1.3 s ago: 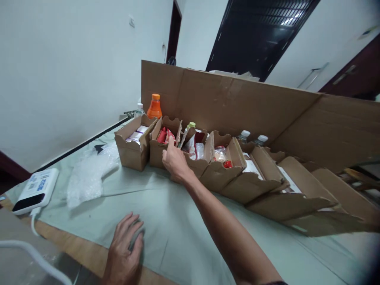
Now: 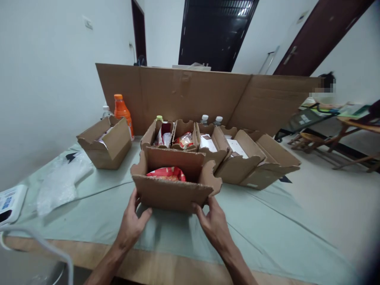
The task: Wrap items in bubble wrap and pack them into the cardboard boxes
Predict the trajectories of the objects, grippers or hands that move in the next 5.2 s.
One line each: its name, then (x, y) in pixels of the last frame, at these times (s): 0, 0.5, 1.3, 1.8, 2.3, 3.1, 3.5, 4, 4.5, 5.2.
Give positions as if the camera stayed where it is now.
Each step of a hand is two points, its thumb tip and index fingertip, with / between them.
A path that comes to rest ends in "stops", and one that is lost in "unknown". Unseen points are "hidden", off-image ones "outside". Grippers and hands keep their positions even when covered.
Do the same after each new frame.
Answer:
cardboard box with red snack packets: (175, 180) (182, 171) (182, 171) (182, 171) (182, 171) (188, 173) stops
bubble wrap sheet: (58, 189) (58, 189) (58, 189) (54, 185) (167, 227) (183, 226) (173, 228) (170, 236) (175, 232) (184, 233)
left hand: (148, 205)/(137, 186) (155, 212)/(146, 188) (109, 226)/(112, 207) (75, 220)/(87, 202) (125, 215)/(122, 202) (161, 196)/(151, 178) (132, 219)/(131, 207) (135, 227)/(135, 226) (132, 227)/(132, 210) (143, 232)/(147, 226)
right hand: (195, 202)/(195, 194) (203, 213)/(204, 201) (74, 204)/(60, 203) (86, 179)/(74, 183) (208, 230)/(198, 233) (211, 205)/(212, 191) (212, 228)/(208, 217) (205, 238)/(206, 235) (215, 233)/(217, 217) (231, 251)/(225, 237)

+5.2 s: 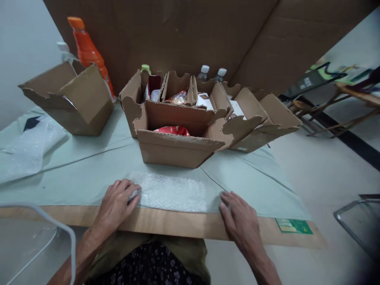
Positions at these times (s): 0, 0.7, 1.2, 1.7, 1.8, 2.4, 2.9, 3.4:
bubble wrap sheet: (175, 192) (144, 214) (128, 211) (123, 190) (123, 188) (122, 191) (123, 186) (123, 206)
left hand: (135, 194)/(139, 189) (113, 181)/(113, 176) (107, 242)/(122, 212) (114, 205)/(109, 185) (113, 205)/(108, 185) (110, 201)/(114, 190) (104, 204)/(101, 193) (124, 207)/(126, 195)
right hand: (218, 203)/(213, 193) (173, 233)/(171, 210) (148, 229)/(141, 224) (145, 217)/(135, 207) (141, 215)/(128, 204) (137, 195)/(131, 188) (134, 191)/(129, 190) (141, 207)/(140, 190)

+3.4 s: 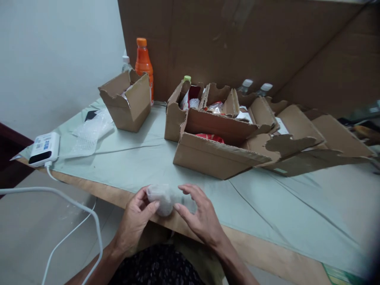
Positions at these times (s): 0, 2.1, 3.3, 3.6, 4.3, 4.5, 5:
cardboard box with red snack packets: (218, 146) (218, 146) (184, 175) (142, 155) (132, 139) (135, 136) (148, 118)
bubble wrap sheet: (160, 199) (162, 95) stops
left hand: (160, 200)/(159, 190) (174, 175)/(173, 163) (153, 201)/(144, 181) (131, 192)/(113, 175) (137, 189)/(119, 170) (139, 184)/(124, 166) (153, 155)/(142, 138)
right hand: (175, 204)/(174, 188) (307, 143)/(296, 144) (210, 193)/(211, 185) (169, 152)/(171, 139) (157, 131)/(159, 118) (158, 134)/(159, 124) (162, 145)/(164, 136)

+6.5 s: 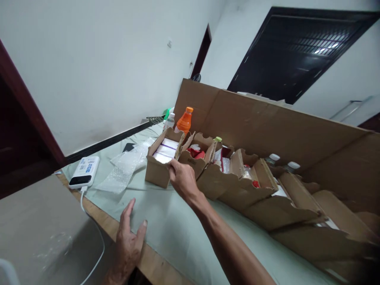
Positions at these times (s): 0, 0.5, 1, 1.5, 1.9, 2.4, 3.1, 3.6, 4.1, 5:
cardboard box with white and purple packs: (164, 158) (206, 241) (249, 222) (253, 218) (253, 218) (253, 218) (253, 218) (257, 220) (267, 226) (267, 226)
bubble wrap sheet: (121, 173) (121, 173) (121, 173) (121, 173) (121, 173) (155, 217) outside (231, 283) outside (219, 280)
left hand: (142, 219)/(134, 201) (155, 239)/(145, 209) (212, 223)/(203, 198) (164, 229)/(167, 216) (162, 230)/(170, 224) (146, 215)/(158, 214) (201, 253)/(191, 226) (215, 232)/(206, 207) (211, 261)/(217, 244) (194, 253)/(192, 250)
right hand: (171, 168)/(168, 170) (276, 281)/(270, 242) (265, 259)/(263, 251) (234, 282)/(227, 266) (140, 195)/(137, 188) (172, 208)/(171, 204) (275, 277)/(267, 273) (267, 255)/(262, 243) outside/(258, 269) outside

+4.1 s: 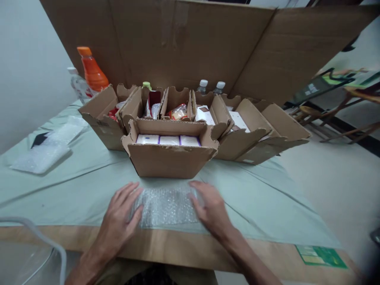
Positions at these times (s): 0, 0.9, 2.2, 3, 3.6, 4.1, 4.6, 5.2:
bubble wrap sheet: (168, 207) (163, 206) (169, 210) (176, 131) (172, 138) (175, 140) (173, 144) (71, 105)
left hand: (138, 202)/(142, 187) (134, 201)/(134, 200) (136, 208)/(144, 209) (125, 149)/(128, 132) (157, 139)/(136, 155) (155, 147)/(151, 138) (158, 150)/(153, 140) (139, 161)/(129, 142)
right hand: (188, 194)/(183, 185) (188, 199)/(187, 198) (201, 216)/(190, 212) (227, 143)/(214, 137) (208, 142)/(196, 147) (213, 127)/(197, 126) (195, 133)/(188, 138) (200, 165)/(203, 150)

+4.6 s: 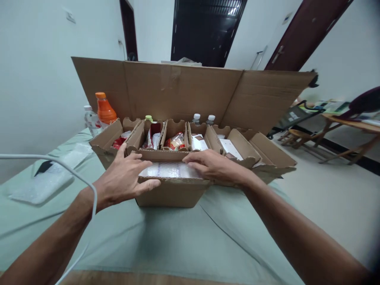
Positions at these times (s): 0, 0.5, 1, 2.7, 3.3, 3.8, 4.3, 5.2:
cardboard box with white and purple packs: (173, 179) (169, 179) (132, 226) (34, 190) (81, 147) (84, 146) (82, 146) (79, 150)
bubble wrap sheet: (171, 170) (87, 137) stops
left hand: (157, 180)/(152, 169) (139, 190)/(129, 170) (106, 251)/(102, 225) (60, 214)/outside (98, 168)/(63, 163) (112, 178)/(90, 164) (99, 177)/(88, 167) (96, 179)/(89, 171)
right hand: (190, 163)/(184, 168) (198, 193)/(199, 177) (183, 256)/(189, 218) (120, 206)/(116, 192) (120, 206)/(115, 199) (120, 205)/(114, 201) (111, 160)/(105, 151) (109, 158)/(106, 150)

